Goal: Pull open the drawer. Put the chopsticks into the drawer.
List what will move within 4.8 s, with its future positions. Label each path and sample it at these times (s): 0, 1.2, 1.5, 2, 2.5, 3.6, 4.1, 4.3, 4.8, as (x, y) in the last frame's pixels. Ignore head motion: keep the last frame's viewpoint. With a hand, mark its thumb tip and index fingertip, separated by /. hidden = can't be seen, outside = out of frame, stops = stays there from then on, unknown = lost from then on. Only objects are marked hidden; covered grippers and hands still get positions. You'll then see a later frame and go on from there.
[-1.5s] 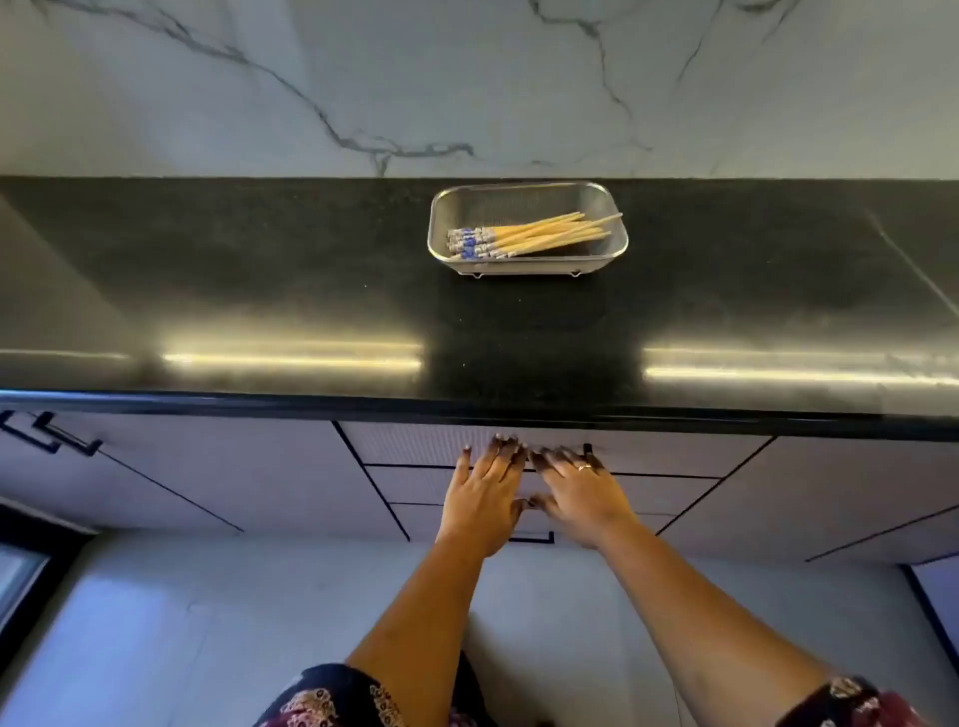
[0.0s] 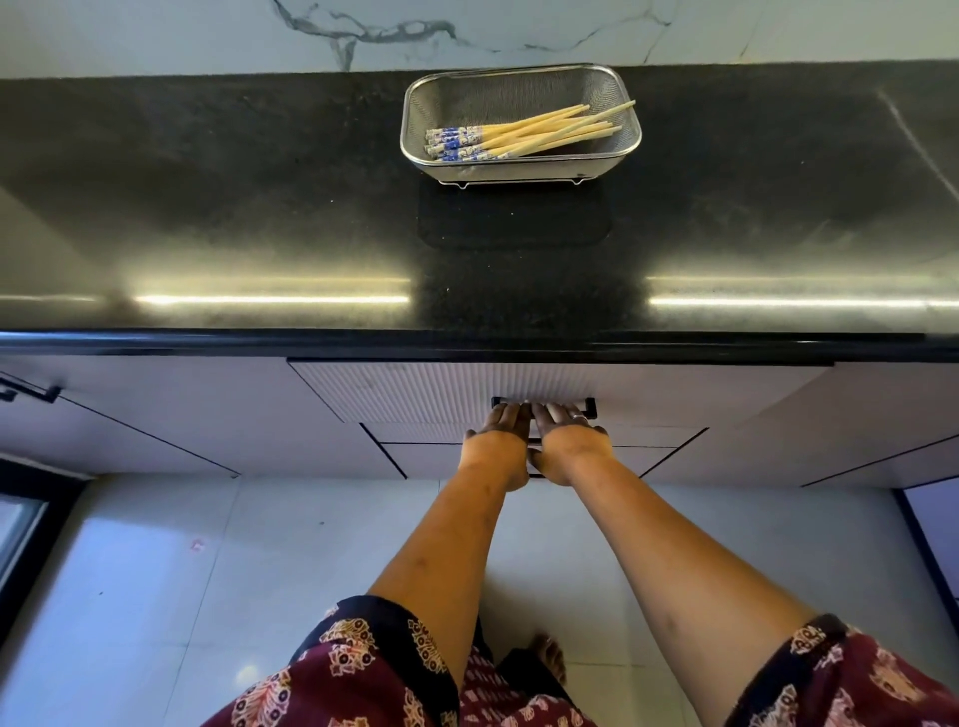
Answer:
kitchen drawer with ribbed front: (547, 393) (562, 482) (567, 510) (563, 558) (586, 517) stops
left hand: (519, 470)/(526, 401) outside/(526, 637) outside/(529, 714) outside outside outside outside outside (194, 262)/(199, 202)
right hand: (529, 451)/(535, 397) outside/(552, 627) outside/(557, 704) outside outside (56, 695)/(25, 581) (65, 506)/(52, 404) (159, 432)/(164, 344) (275, 284)/(288, 208)

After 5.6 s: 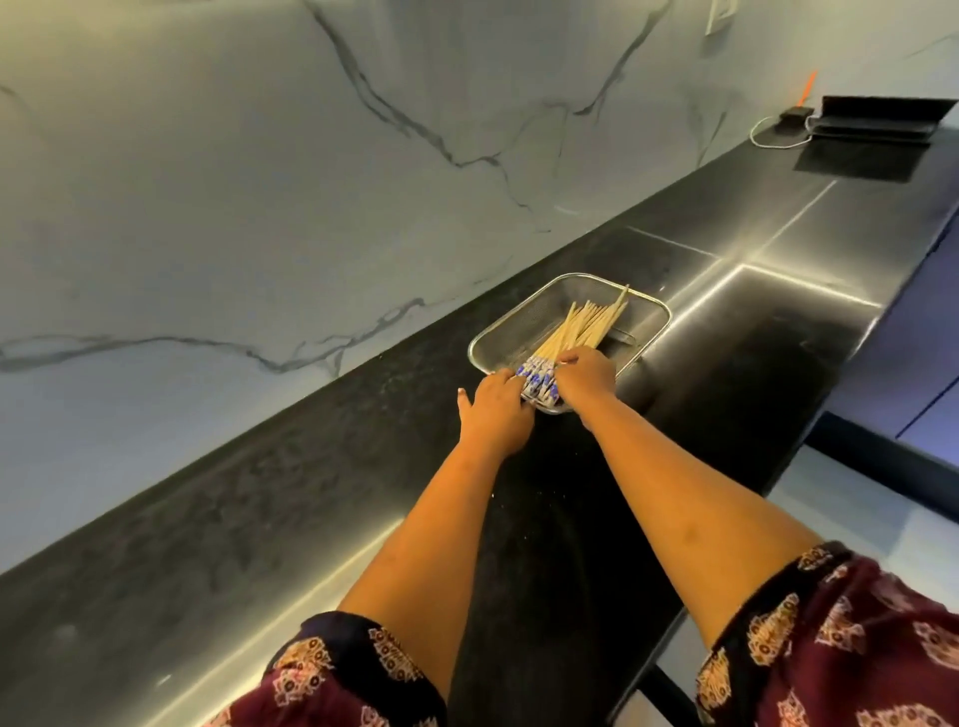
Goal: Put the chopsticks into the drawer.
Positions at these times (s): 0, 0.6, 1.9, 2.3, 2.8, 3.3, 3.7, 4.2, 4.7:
bunch of wooden chopsticks with blue ends: hidden (579, 353) (571, 333) (566, 313) (559, 324) (549, 302) (555, 370) (650, 457) (856, 712)
left hand: (529, 396)/(526, 376) (551, 368)/(539, 363) (568, 339)/(584, 332) (562, 326)/(551, 293) (564, 318)/(570, 307) (552, 292)/(557, 287) (547, 321)/(555, 319) (643, 414)/(640, 406) (862, 670)/(876, 672)
right hand: (570, 369)/(564, 361) (585, 363)/(606, 353) (566, 330)/(556, 325) (562, 310)/(553, 298) (563, 338)/(551, 330) (544, 322)/(531, 314) (555, 388)/(540, 394) (746, 521)/(713, 524) outside

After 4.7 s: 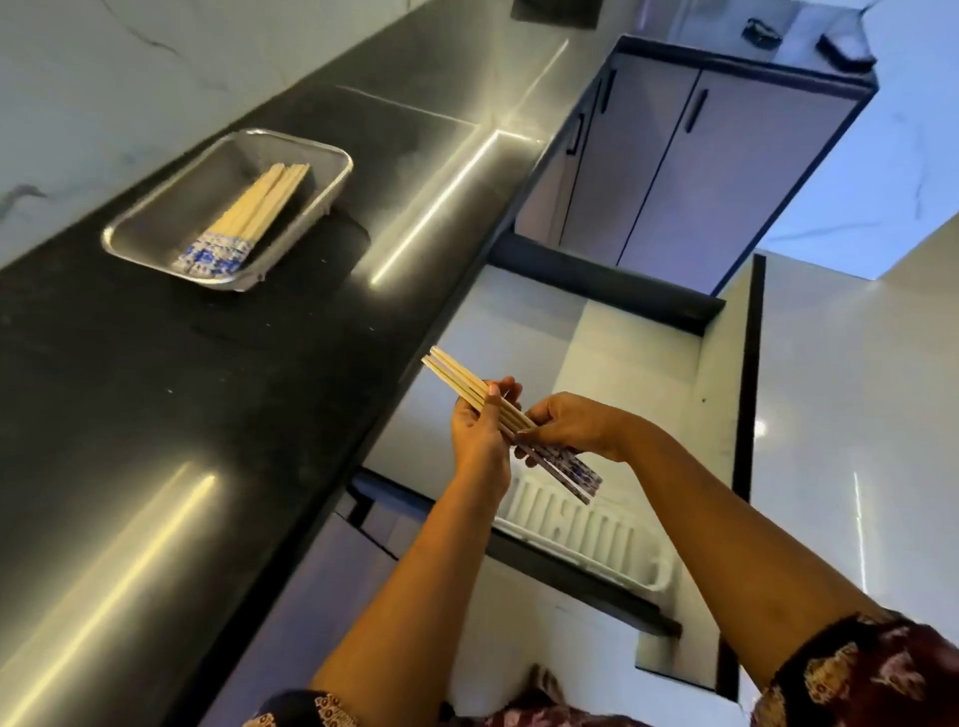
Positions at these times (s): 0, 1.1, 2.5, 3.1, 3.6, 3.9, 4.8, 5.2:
bunch of wooden chopsticks with blue ends: (511, 421) (555, 541) stops
left hand: (492, 386)/(497, 382) (520, 520)/(526, 512) (529, 496)/(522, 474) (354, 324)/(344, 295) (156, 229)/(176, 207) (185, 233)/(206, 218) (203, 233)/(220, 226) (208, 232)/(219, 225)
right hand: (515, 435)/(512, 445) (584, 546)/(576, 551) (564, 504)/(550, 502) (399, 322)/(386, 320) (229, 210)/(225, 207) (235, 231)/(250, 226) (252, 233)/(254, 231) (260, 241)/(250, 235)

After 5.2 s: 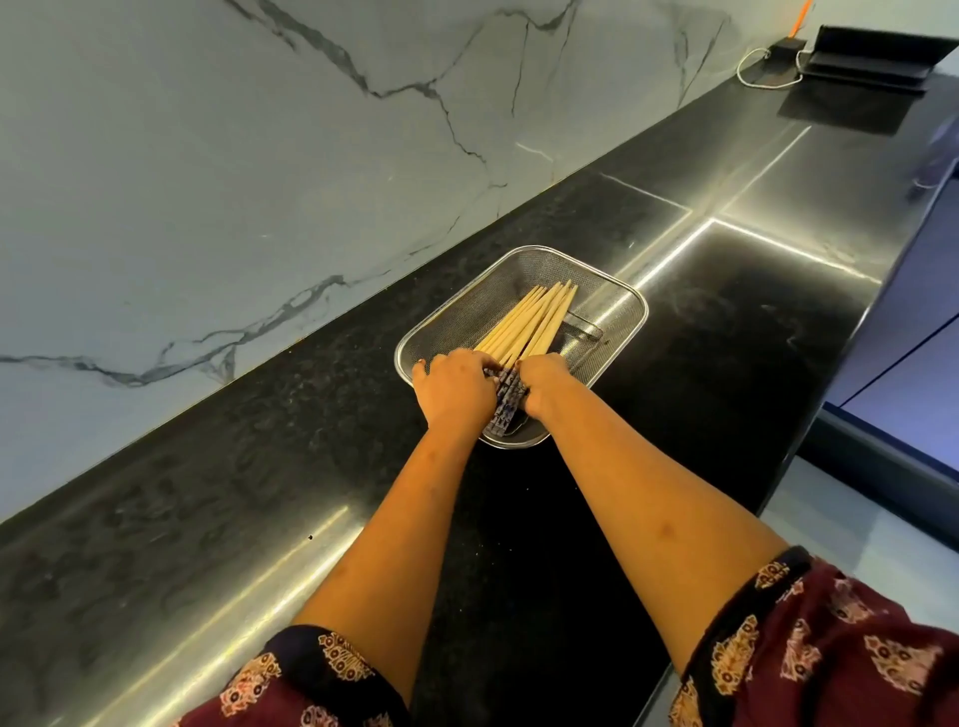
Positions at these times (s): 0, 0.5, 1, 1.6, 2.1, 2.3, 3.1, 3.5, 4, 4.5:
bunch of wooden chopsticks with blue ends: (535, 354) (537, 328) (552, 313) (561, 296) (581, 454) (587, 469) outside outside outside outside
left hand: (490, 370)/(498, 360) (489, 357)/(501, 337) (477, 333)/(498, 327) (580, 322)/(591, 299) (621, 504)/(644, 489) (643, 533)/(662, 510) outside/(806, 717) outside outside outside
right hand: (528, 378)/(515, 365) (519, 352)/(508, 342) (529, 345)/(518, 335) (570, 365)/(549, 326) (592, 560)/(566, 527) (601, 591)/(574, 557) outside outside outside outside

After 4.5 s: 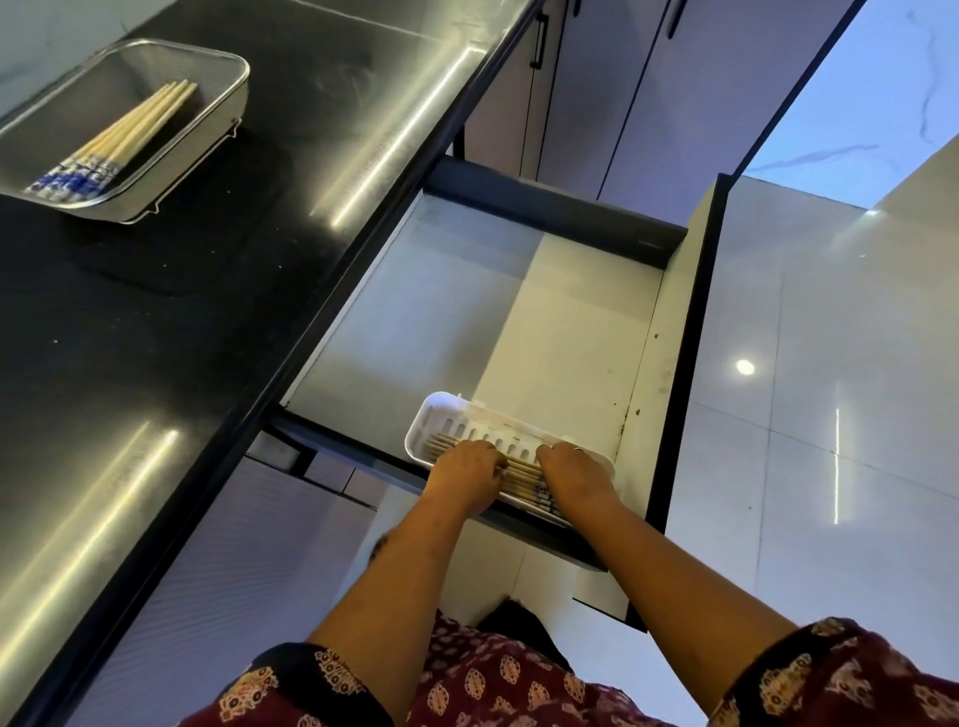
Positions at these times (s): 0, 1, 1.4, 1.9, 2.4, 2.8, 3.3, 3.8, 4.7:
bunch of wooden chopsticks with blue ends: hidden hidden hidden hidden hidden (118, 128) (120, 136) (105, 116) (101, 76)
left hand: (500, 465)/(503, 461) (427, 346)/(440, 340) (164, 191)/(179, 174) (15, 146)/(32, 132) (51, 168)/(73, 156) (56, 175)/(79, 159) (54, 172)/(80, 161) (54, 157)/(76, 154) (38, 102)/(61, 102)
right hand: (550, 466)/(544, 457) (448, 376)/(432, 376) (201, 199)/(183, 204) (59, 139)/(32, 132) (101, 152)/(118, 155) (109, 155)/(131, 160) (126, 163)/(130, 163) (93, 140)/(110, 145) (82, 114)/(99, 115)

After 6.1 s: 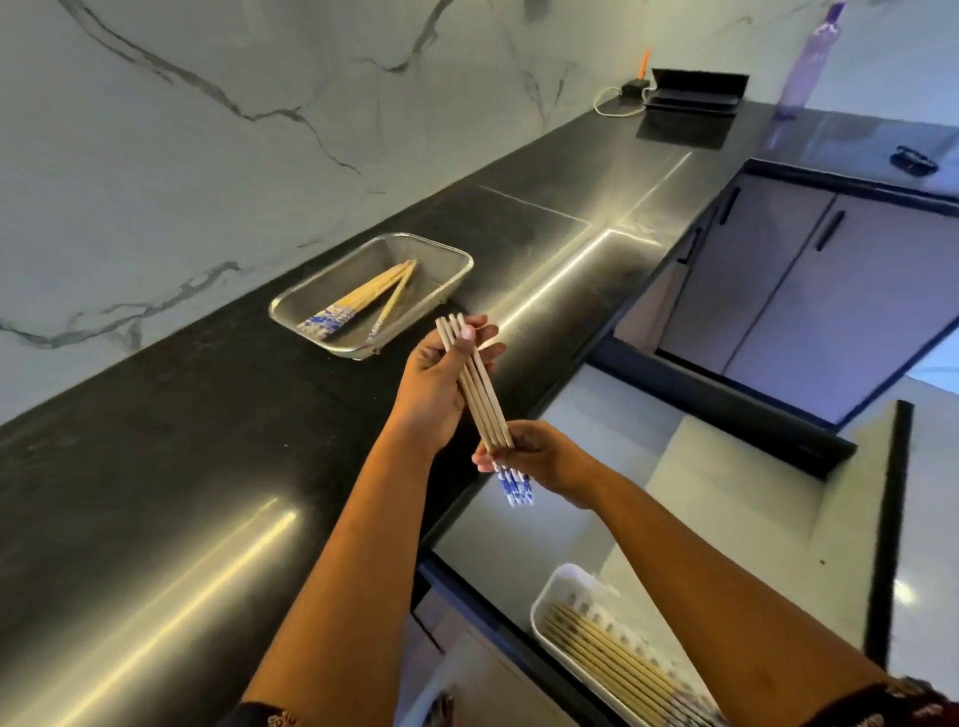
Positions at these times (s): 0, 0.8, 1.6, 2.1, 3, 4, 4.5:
bunch of wooden chopsticks with blue ends: (484, 408) (640, 641) (634, 663) (628, 660) (622, 666) hidden hidden
left hand: (470, 330)/(487, 323) (575, 567)/(591, 571) (617, 648)/(609, 609) (617, 660)/(606, 619) (591, 646)/(597, 612) (307, 303)/(324, 294) (313, 305)/(329, 290)
right hand: (489, 451)/(479, 447) (645, 656)/(633, 638) (649, 657)/(645, 648) (648, 674)/(634, 642) (608, 650)/(610, 653) (368, 300)/(365, 301) (360, 305)/(382, 305)

